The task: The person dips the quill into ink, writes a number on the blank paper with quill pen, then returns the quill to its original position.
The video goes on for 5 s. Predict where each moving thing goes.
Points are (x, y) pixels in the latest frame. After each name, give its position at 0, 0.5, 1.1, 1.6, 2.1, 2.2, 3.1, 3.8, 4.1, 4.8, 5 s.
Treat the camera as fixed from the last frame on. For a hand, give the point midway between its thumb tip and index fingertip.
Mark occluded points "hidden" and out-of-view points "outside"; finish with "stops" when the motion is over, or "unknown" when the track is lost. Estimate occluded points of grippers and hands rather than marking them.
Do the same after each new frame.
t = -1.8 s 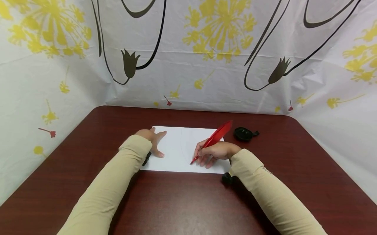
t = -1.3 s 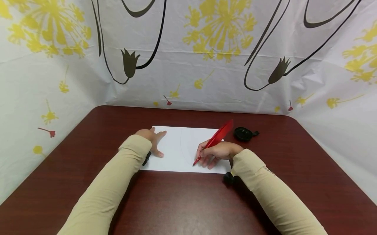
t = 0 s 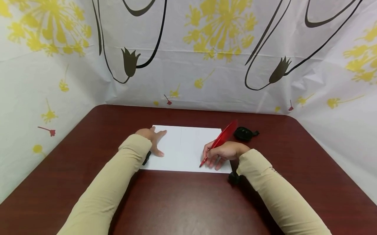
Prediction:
red feather quill pen: (219, 142) (221, 142) (224, 140) (224, 140) (225, 140) (226, 139) (227, 137) (227, 133) (227, 132) stops
right hand: (209, 158) (211, 158) (213, 157) (213, 157) (214, 157) (214, 157) (217, 152) (216, 148) (216, 147) (213, 143) (212, 142)

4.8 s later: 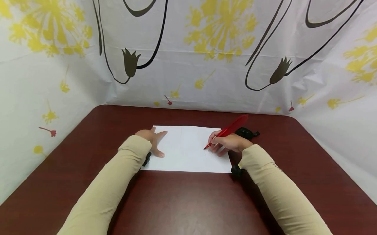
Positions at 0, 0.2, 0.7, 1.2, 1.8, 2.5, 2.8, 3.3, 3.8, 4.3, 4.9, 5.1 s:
red feather quill pen: (227, 131) (227, 130) (226, 130) (224, 130) (222, 130) (218, 129) (218, 129) (217, 129) (217, 128) (217, 129) (215, 128) (213, 128)
right hand: (213, 143) (213, 142) (212, 141) (211, 140) (209, 138) (205, 138) (204, 137) (204, 138) (205, 138) (204, 138) (202, 138) (200, 138)

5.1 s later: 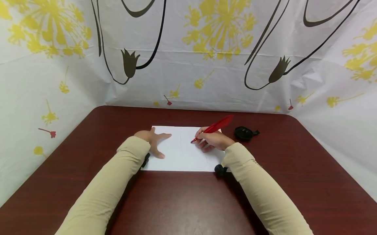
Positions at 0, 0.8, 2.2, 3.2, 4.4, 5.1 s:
red feather quill pen: (212, 128) (210, 129) (208, 129) (206, 130) (203, 131) (202, 131)
right hand: (200, 138) (198, 138) (196, 139) (193, 140) (190, 142) (189, 142)

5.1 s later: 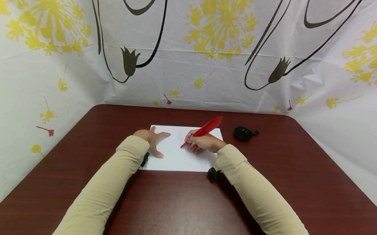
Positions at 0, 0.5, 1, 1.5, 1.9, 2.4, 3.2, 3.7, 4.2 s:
red feather quill pen: (202, 131) (203, 130) (213, 127) (226, 124) (236, 123) (248, 126) (261, 136) (260, 149) (264, 152)
right hand: (189, 142) (190, 139) (200, 133) (212, 128) (222, 124) (236, 121) (257, 129) (259, 133) (259, 133)

